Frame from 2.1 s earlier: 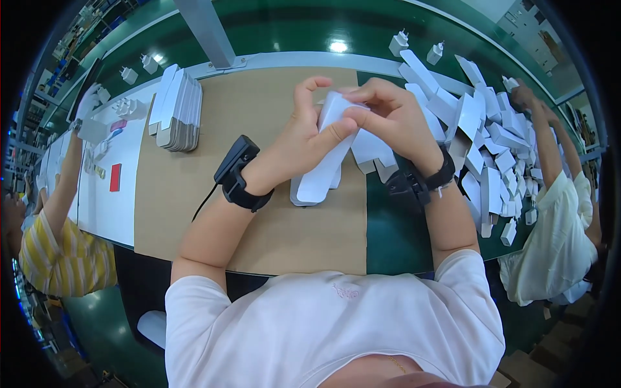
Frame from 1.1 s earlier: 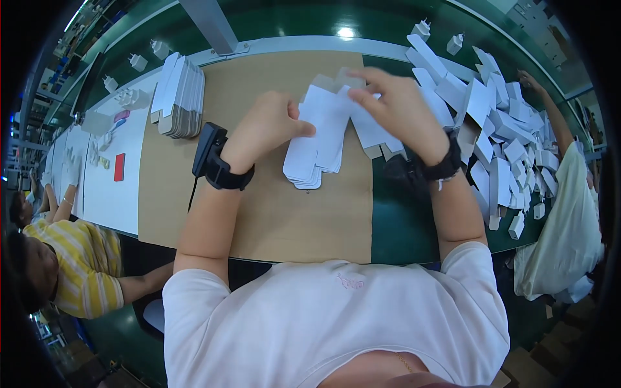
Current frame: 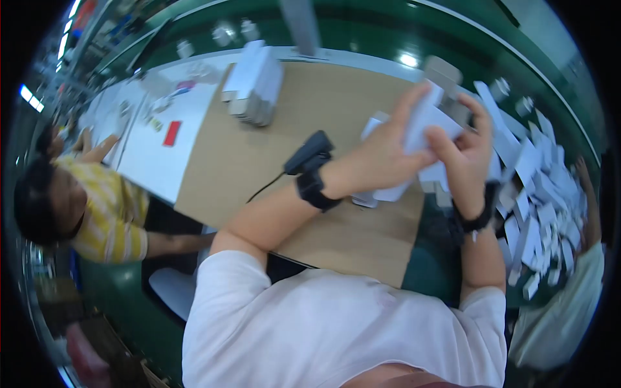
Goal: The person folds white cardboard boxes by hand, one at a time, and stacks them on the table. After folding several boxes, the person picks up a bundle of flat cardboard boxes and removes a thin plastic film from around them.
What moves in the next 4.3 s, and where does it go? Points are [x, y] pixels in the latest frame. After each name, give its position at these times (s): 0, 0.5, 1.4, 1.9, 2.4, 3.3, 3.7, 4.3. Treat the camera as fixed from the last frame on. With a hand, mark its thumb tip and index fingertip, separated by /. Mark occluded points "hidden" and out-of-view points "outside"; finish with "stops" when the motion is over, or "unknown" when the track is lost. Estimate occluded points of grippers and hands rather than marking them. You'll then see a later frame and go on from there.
white cardboard box: [419, 131] [413, 161] [401, 157] hidden hidden hidden hidden hidden
white cardboard box: hidden hidden hidden [375, 152] [388, 139] [410, 132] [411, 148] [394, 164]
left hand: [433, 154]/[425, 85] [433, 142]/[414, 106] [426, 152]/[404, 99] [372, 164]/[351, 145] [382, 151]/[373, 137] [406, 154]/[396, 140] [420, 163]/[407, 114] [411, 151]/[391, 108]
right hand: [432, 131]/[441, 102] [443, 126]/[438, 112] [437, 132]/[427, 119] [554, 133]/[560, 110] unknown

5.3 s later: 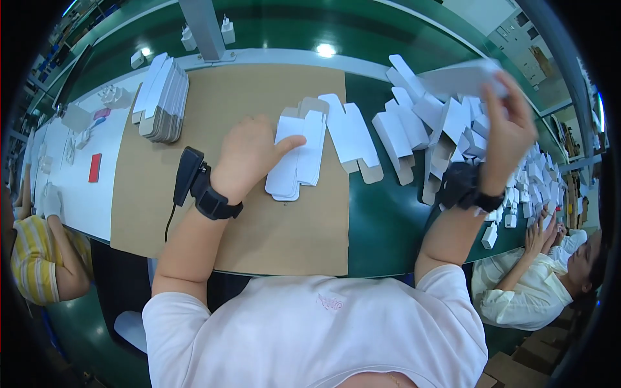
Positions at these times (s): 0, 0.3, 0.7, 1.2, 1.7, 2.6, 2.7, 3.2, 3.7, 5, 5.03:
white cardboard box: [297, 150] [295, 144] [310, 141] [305, 152] [306, 158] hidden hidden hidden hidden hidden hidden
white cardboard box: hidden hidden hidden hidden hidden [298, 146] [296, 148] [308, 146] [316, 133] [303, 162] [306, 160]
left hand: [304, 143]/[272, 129] [298, 154]/[272, 143] [323, 151]/[307, 143] [319, 143]/[299, 107] [320, 149]/[301, 106] [296, 151]/[272, 138] [295, 156]/[272, 148] [312, 153]/[297, 158] [324, 154]/[311, 123] [311, 137]/[296, 101] [307, 134]/[296, 101]
right hand: [476, 84]/[482, 70] [443, 79]/[447, 69] [314, 131]/[320, 108] [322, 120]/[327, 116] [336, 122]/[325, 106] [497, 89]/[502, 75] [458, 82]/[459, 68] [310, 136]/[313, 106] [315, 144]/[331, 123] [329, 136]/[318, 120] [330, 139]/[318, 123]

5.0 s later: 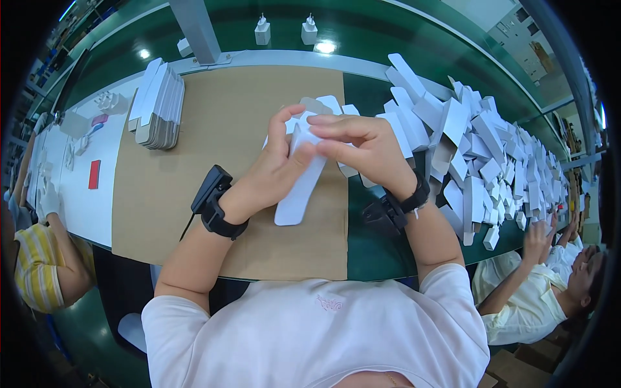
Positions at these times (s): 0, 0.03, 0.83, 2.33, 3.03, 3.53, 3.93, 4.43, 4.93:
white cardboard box: [303, 167] [306, 165] [449, 103] [482, 151] stops
white cardboard box: hidden hidden [300, 143] [299, 137] [313, 158] [309, 167] [307, 166] [316, 152] hidden
left hand: [310, 143]/[296, 105] [307, 140]/[295, 104] [306, 149]/[275, 100] [291, 150]/[269, 143] [321, 150]/[306, 115] [317, 144]/[297, 113] [325, 161]/[299, 113] [311, 146]/[284, 108] [295, 153]/[273, 141]
right hand: [329, 142]/[318, 125] [330, 145]/[318, 128] [508, 105]/[518, 86] [358, 118]/[357, 94] [324, 128]/[326, 109] [341, 128]/[334, 107] [335, 126]/[323, 113] [344, 134]/[338, 115] [389, 101]/[391, 86]

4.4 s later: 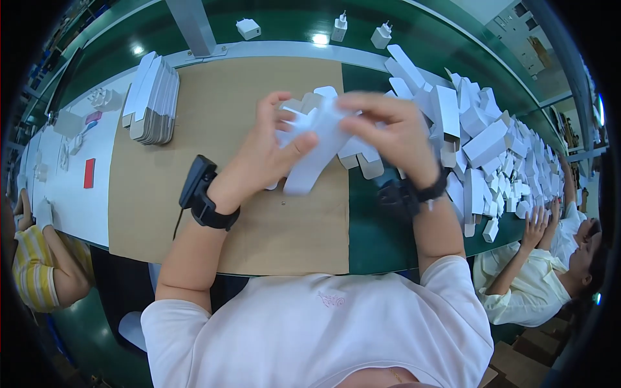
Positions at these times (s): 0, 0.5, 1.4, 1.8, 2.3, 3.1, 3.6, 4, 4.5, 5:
white cardboard box: hidden [292, 137] [317, 144] [314, 162] [307, 162] [433, 86] hidden hidden hidden hidden
white cardboard box: hidden hidden [268, 148] [268, 148] [268, 148] [268, 148] [296, 147] [307, 151] [328, 144] [377, 161]
left hand: [313, 138]/[285, 99] [295, 145]/[272, 133] [337, 159]/[302, 101] [326, 142]/[315, 110] [321, 154]/[309, 105] [297, 134]/[261, 104] [295, 147]/[275, 140] [306, 154]/[283, 136] [321, 152]/[303, 143] [311, 159]/[295, 141]
right hand: [348, 125]/[342, 106] [394, 92]/[397, 78] [324, 135]/[338, 121] [333, 125]/[329, 125] [342, 126]/[323, 108] [457, 88]/[471, 61] [341, 118]/[341, 98] [331, 135]/[333, 109] [359, 104]/[358, 68] [307, 149]/[316, 120]

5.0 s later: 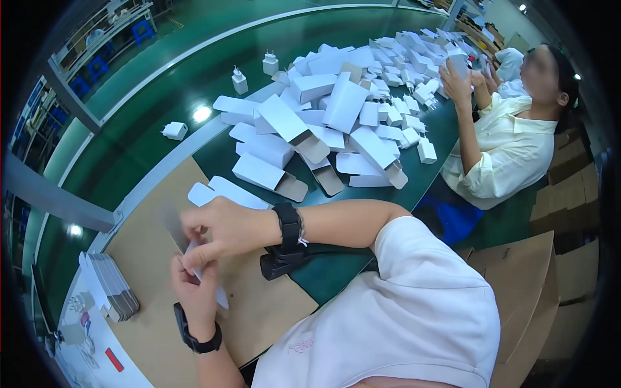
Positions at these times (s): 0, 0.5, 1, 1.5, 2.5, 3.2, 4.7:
white cardboard box: [202, 264] [196, 280] [157, 297] [159, 292] hidden hidden hidden
white cardboard box: [231, 194] [231, 194] [231, 194] [231, 194] [193, 225] [203, 269] [200, 217]
left hand: [212, 260]/[195, 256] [196, 259]/[175, 240] [203, 262]/[166, 232] [194, 261]/[167, 235] [229, 247]/[189, 231] [213, 254]/[174, 234] [177, 258]/[132, 244]
right hand: [196, 264]/[189, 236] [189, 248]/[186, 250] [193, 230]/[180, 228] [206, 224]/[189, 209] [190, 220]/[180, 200] [201, 260]/[204, 241] [221, 183]/[206, 159]

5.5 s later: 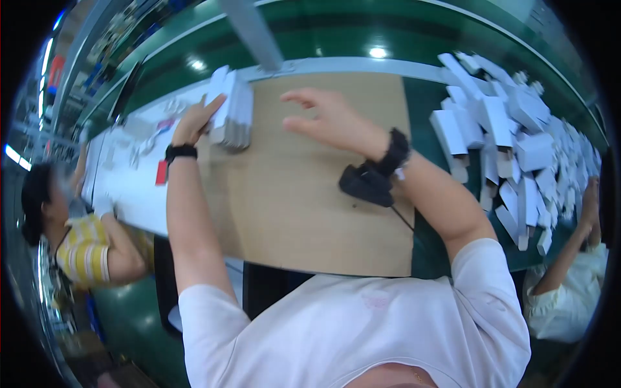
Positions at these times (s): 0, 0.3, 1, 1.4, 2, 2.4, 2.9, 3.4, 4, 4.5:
bundle of flat cardboard boxes: [230, 109] [244, 107] [326, 96] [339, 112] [318, 112] [322, 114] [358, 98] [334, 124] [321, 145] [340, 145]
left hand: [221, 94]/[215, 111] [235, 94]/[228, 94] [338, 88]/[317, 69] [349, 107]/[306, 87] [326, 113]/[312, 92] [325, 114]/[302, 97] [270, 96]/[304, 102] [313, 128]/[336, 115] [311, 139]/[329, 132] [276, 85]/[319, 89]
right hand: [290, 119]/[289, 95] [268, 114]/[276, 87] [340, 80]/[351, 49] [370, 93]/[364, 72] [353, 133]/[349, 83] [350, 144]/[346, 89] [363, 132]/[390, 42] [358, 142]/[353, 152] [375, 170]/[343, 120] [384, 155]/[337, 77]

